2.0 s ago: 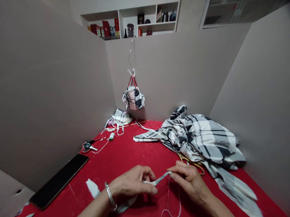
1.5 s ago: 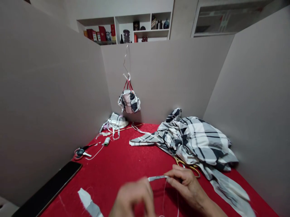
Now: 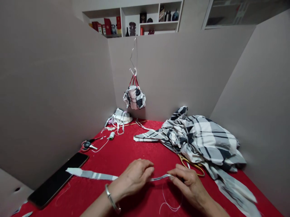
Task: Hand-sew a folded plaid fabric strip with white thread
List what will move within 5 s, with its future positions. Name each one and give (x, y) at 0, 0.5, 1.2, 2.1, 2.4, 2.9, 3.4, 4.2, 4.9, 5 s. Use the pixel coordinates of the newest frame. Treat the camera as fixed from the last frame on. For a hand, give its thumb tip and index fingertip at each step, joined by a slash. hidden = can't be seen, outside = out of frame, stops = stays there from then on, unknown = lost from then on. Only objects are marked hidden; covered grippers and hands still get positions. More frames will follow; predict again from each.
plaid fabric strip: (153, 180) (153, 176) (151, 175) (153, 171) (152, 173) (152, 175) (154, 171) stops
left hand: (152, 167)/(153, 174) (151, 172)/(149, 179) (146, 175)/(150, 174) (151, 172)/(149, 170) (151, 171)/(149, 171) (149, 174)/(148, 173) (151, 178)/(150, 174) (152, 172)/(152, 172) (152, 171)/(147, 173) (151, 171)/(146, 172)
right hand: (171, 175)/(167, 178) (169, 176)/(168, 183) (171, 177)/(171, 183) (172, 173)/(174, 181) (171, 174)/(173, 182) (171, 176)/(173, 185) (172, 174)/(175, 183) (172, 175)/(175, 183) (171, 175)/(174, 184) (170, 176)/(173, 185)

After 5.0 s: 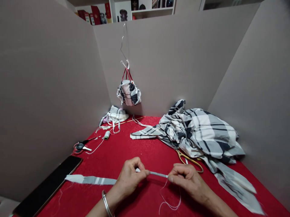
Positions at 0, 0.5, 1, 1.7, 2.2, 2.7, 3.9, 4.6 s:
plaid fabric strip: (152, 173) (155, 181) (157, 178) (161, 179) (152, 177) (161, 179) (154, 172) (154, 171)
needle with white thread: (165, 202) (166, 203) (167, 204) (165, 203) (164, 202) (164, 202) (162, 212) (160, 208)
left hand: (149, 172)/(144, 172) (148, 179)/(152, 185) (153, 178)/(156, 181) (159, 178)/(159, 183) (147, 156)/(152, 163) (161, 179)/(159, 182) (157, 174)/(155, 178) (155, 171)/(153, 177)
right hand: (169, 176)/(173, 184) (170, 180)/(174, 189) (169, 180)/(171, 187) (166, 179)/(168, 187) (165, 178)/(168, 186) (164, 177)/(168, 185) (190, 189)/(187, 181) (169, 174)/(170, 177)

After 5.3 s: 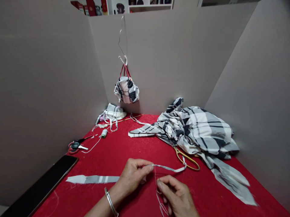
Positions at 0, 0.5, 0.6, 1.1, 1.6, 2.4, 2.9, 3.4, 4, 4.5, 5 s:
plaid fabric strip: (153, 165) (154, 168) (154, 168) (155, 169) (155, 168) (156, 169) (156, 169) (157, 170) (158, 172) (160, 172) (164, 178)
needle with white thread: (157, 192) (157, 193) (157, 193) (156, 192) (157, 193) (157, 194) (158, 195) (158, 196) (160, 201) (161, 201) (161, 204)
left hand: (153, 165)/(155, 170) (155, 168)/(156, 174) (155, 168)/(155, 174) (155, 169)/(156, 175) (155, 169)/(156, 174) (156, 169)/(156, 174) (156, 170)/(157, 175) (155, 171)/(158, 177) (157, 173)/(160, 180) (160, 175)/(164, 180) (161, 181)/(161, 187)
right hand: (159, 180)/(157, 188) (158, 182)/(155, 187) (158, 182)/(156, 188) (158, 181)/(156, 189) (159, 182)/(157, 190) (159, 182)/(158, 191) (160, 182)/(159, 191) (161, 183)/(160, 174) (162, 184)/(158, 182) (165, 180)/(162, 179) (167, 175)/(164, 170)

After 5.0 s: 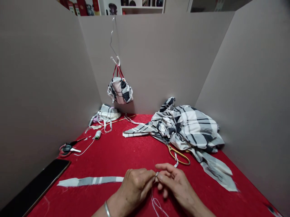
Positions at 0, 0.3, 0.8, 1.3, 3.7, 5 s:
plaid fabric strip: (156, 174) (155, 176) (148, 169) (147, 168) (145, 172) (149, 172)
needle with white thread: (153, 198) (154, 199) (167, 202) (182, 206) hidden (168, 200)
left hand: (153, 177)/(153, 183) (154, 182)/(154, 185) (146, 170)/(148, 176) (146, 168)/(148, 174) (146, 172)/(145, 175) (148, 172)/(149, 176)
right hand: (158, 171)/(156, 166) (155, 161)/(160, 170) unknown

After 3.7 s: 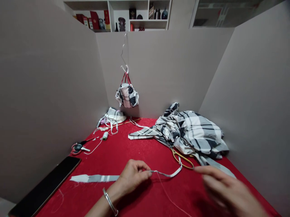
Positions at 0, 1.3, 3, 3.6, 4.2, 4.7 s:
plaid fabric strip: (151, 171) (155, 172) (153, 171) (153, 171) (155, 172) (157, 178)
needle with white thread: hidden (174, 199) (157, 181) stops
left hand: (153, 172)/(152, 175) (155, 172)/(155, 176) (153, 173)/(155, 176) (153, 172)/(156, 176) (154, 171)/(156, 177) (157, 177)/(159, 183)

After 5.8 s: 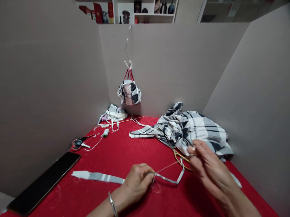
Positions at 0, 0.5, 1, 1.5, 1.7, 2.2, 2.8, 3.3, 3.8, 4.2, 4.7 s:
plaid fabric strip: (155, 174) (154, 173) (154, 174) (156, 178) (160, 180) (158, 177) (162, 179) (161, 179) (160, 184) (160, 182) (162, 182)
needle with white thread: (172, 165) (174, 183) (177, 203) (174, 211) (177, 214) (178, 214) (178, 215) (179, 215) (180, 216) (179, 216) (177, 214)
left hand: (154, 176)/(157, 182) (153, 173)/(154, 178) (155, 174)/(157, 179) (158, 187)/(159, 185) (159, 181)/(159, 186) (160, 179)/(160, 173) (160, 177)/(159, 179) (161, 179)/(159, 184) (158, 184)/(158, 178) (154, 179)/(156, 185) (160, 184)/(160, 187)

